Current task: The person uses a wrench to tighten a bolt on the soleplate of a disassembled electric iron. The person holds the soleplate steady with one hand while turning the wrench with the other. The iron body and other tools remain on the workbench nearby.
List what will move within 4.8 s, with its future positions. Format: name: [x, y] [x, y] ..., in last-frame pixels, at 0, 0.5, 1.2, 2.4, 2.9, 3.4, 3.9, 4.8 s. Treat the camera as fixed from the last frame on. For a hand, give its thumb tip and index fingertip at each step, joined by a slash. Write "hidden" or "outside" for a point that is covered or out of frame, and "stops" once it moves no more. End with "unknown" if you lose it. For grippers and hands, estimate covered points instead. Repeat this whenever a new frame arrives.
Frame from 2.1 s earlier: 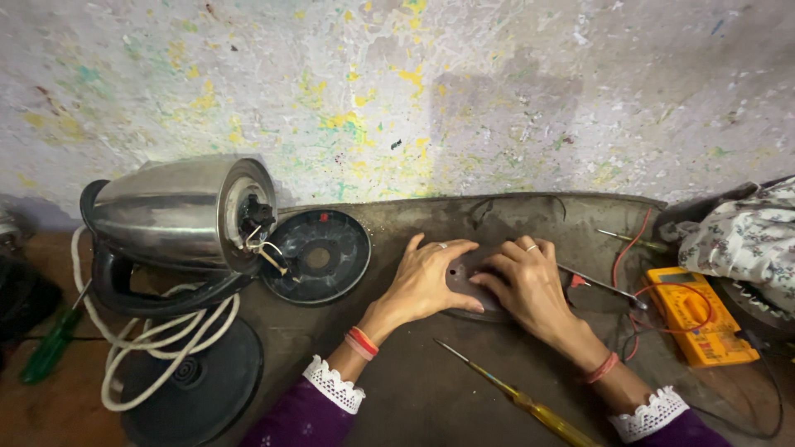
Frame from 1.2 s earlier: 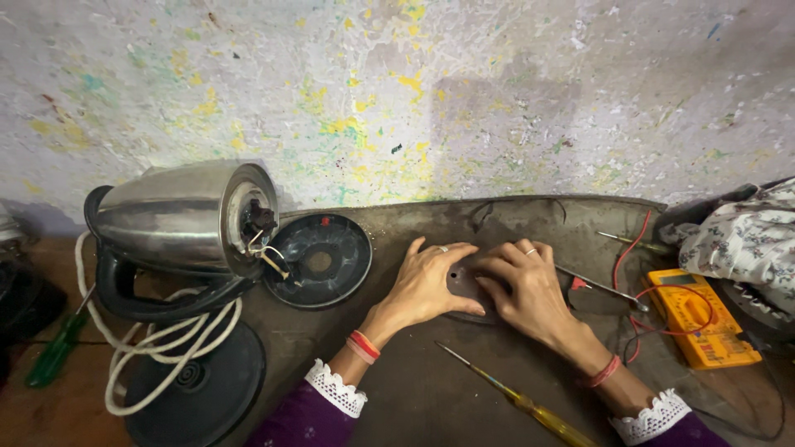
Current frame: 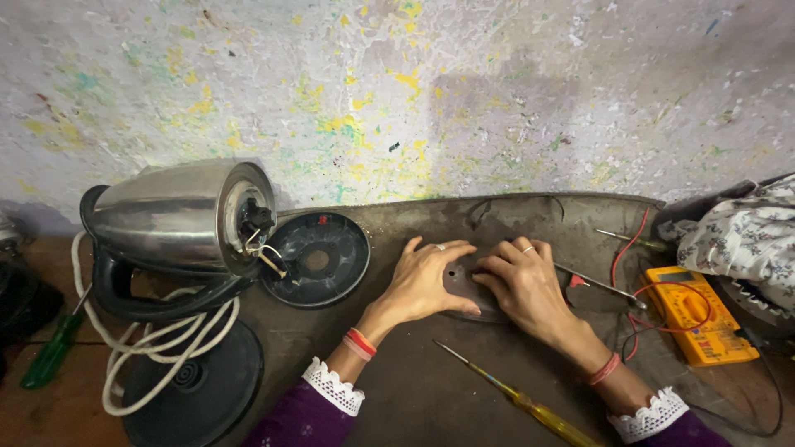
right hand: [480, 280]/[480, 269] [490, 282]/[472, 270] [483, 277]/[480, 269] [490, 262]/[491, 242] [511, 326]/[487, 233] [496, 297]/[493, 240] [481, 280]/[485, 270] [477, 277]/[488, 271]

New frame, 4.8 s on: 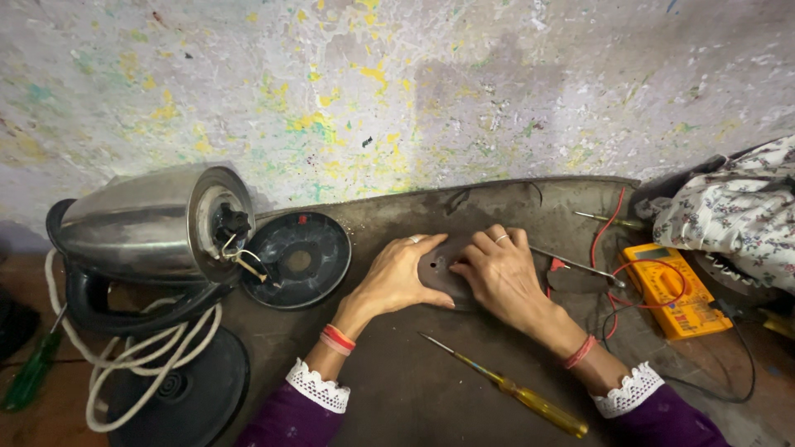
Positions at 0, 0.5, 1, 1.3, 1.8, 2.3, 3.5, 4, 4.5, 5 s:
steel ring wrench: [563, 260] [563, 260] [563, 260] [563, 260] [550, 248] [521, 261] [520, 270] [521, 293] [526, 236] [516, 229]
left hand: [450, 304]/[440, 234] [450, 306]/[441, 234] [450, 305]/[441, 234] [450, 304]/[442, 233] [450, 304]/[442, 234] [451, 305]/[443, 233] [450, 305]/[441, 234] [451, 304]/[442, 233] [454, 274]/[441, 222] [487, 288]/[473, 273]
right hand: [456, 268]/[467, 261] [461, 270]/[459, 258] [458, 273]/[457, 263] [487, 244]/[491, 235] [537, 242]/[543, 234] [500, 259]/[503, 255] [494, 268]/[507, 262] [488, 278]/[496, 282] [538, 206]/[533, 210] [541, 203]/[536, 205]

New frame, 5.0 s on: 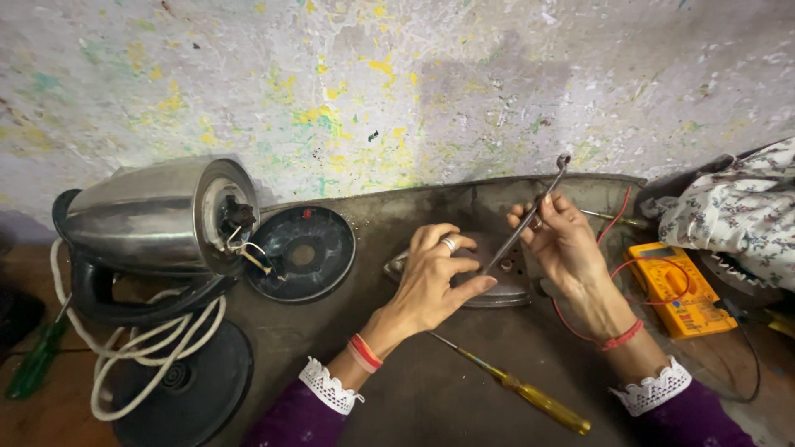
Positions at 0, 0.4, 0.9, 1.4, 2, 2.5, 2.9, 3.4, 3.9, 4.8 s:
steel ring wrench: [522, 225] [496, 214] [498, 234] [520, 244] [521, 249] [523, 255] [526, 270] [528, 274] [516, 299] [518, 303]
left hand: [491, 284]/[476, 269] [454, 245]/[447, 240] [461, 248]/[455, 242] [461, 287]/[455, 226] [462, 301]/[457, 236] [463, 299]/[458, 236] [462, 297]/[456, 236] [464, 306]/[452, 227] [463, 308]/[453, 230] [462, 314]/[455, 228]
right hand: [546, 199]/[541, 201] [579, 179]/[568, 167] [502, 244]/[510, 222] [519, 250]/[525, 236] [517, 256]/[527, 242] [519, 260]/[523, 246] [520, 279]/[528, 252] [562, 288]/[563, 269] [547, 334]/[554, 300] [532, 307]/[528, 304]

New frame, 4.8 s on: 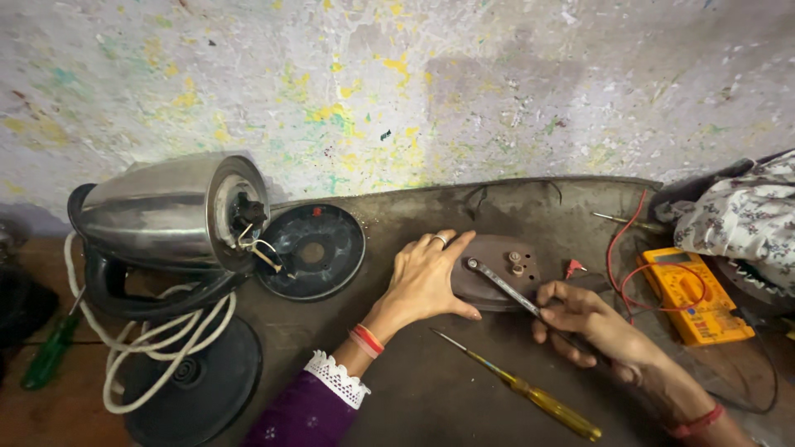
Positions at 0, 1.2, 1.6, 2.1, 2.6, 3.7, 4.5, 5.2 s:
steel ring wrench: [532, 308] [508, 335] [524, 319] [512, 323] [514, 325] [481, 337] stops
left hand: [475, 318]/[469, 231] [486, 321]/[470, 236] [497, 310]/[464, 233] [481, 313]/[464, 232] [477, 320]/[467, 232] [472, 317]/[470, 237] [469, 315]/[467, 239] [466, 313]/[464, 239]
right hand: [546, 312]/[542, 309] [517, 337]/[500, 328] [526, 319]/[502, 312] [519, 320]/[501, 318] [521, 321]/[496, 316] [487, 321]/[467, 318] [489, 317]/[476, 326] [486, 317]/[476, 326]

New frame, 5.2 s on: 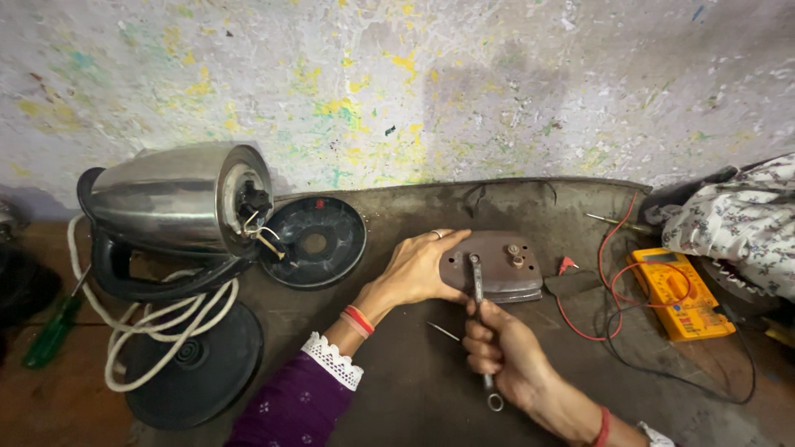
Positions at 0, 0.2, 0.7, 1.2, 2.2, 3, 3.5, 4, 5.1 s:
steel ring wrench: [483, 325] [482, 325] [481, 324] [482, 324] [545, 228] [517, 225] [511, 219] [517, 221] [523, 232]
right hand: [484, 305]/[474, 313] [486, 303]/[474, 311] [484, 303]/[469, 310] [475, 300]/[462, 306] [532, 232]/[532, 230] [504, 236]/[516, 231] [498, 233]/[501, 221] [500, 234]/[507, 227] [505, 238]/[531, 221]

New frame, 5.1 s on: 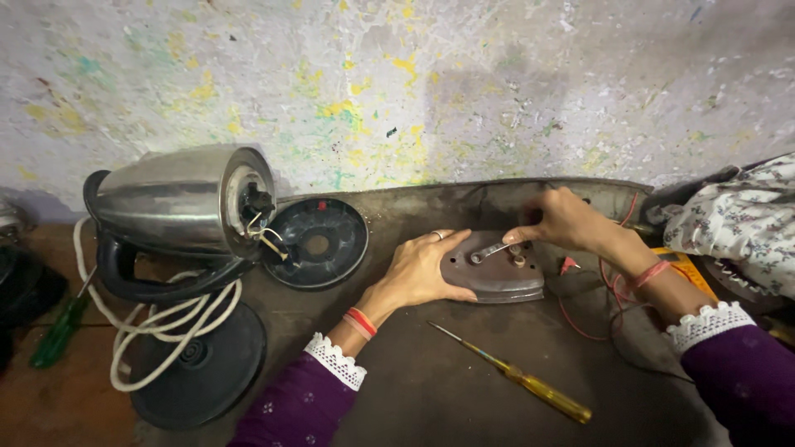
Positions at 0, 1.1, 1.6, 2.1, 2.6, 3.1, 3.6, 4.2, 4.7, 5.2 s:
steel ring wrench: [525, 236] [530, 237] [530, 236] [533, 237] [533, 237] [535, 238] [535, 239] [540, 244] stops
left hand: [472, 299]/[465, 229] [473, 307]/[469, 230] [471, 309]/[469, 228] [466, 308]/[473, 231] [459, 307]/[476, 234] [454, 306]/[477, 234] [468, 307]/[475, 230] [469, 305]/[477, 233] [471, 303]/[473, 237] [473, 298]/[464, 233]
right hand: [508, 242]/[533, 225] [531, 311]/[525, 215] [530, 298]/[534, 217] [540, 319]/[535, 216] [539, 318]/[534, 216] [538, 319]/[537, 213] [535, 315]/[539, 218] [533, 311]/[545, 226] [529, 311]/[544, 228] [527, 294]/[545, 231]

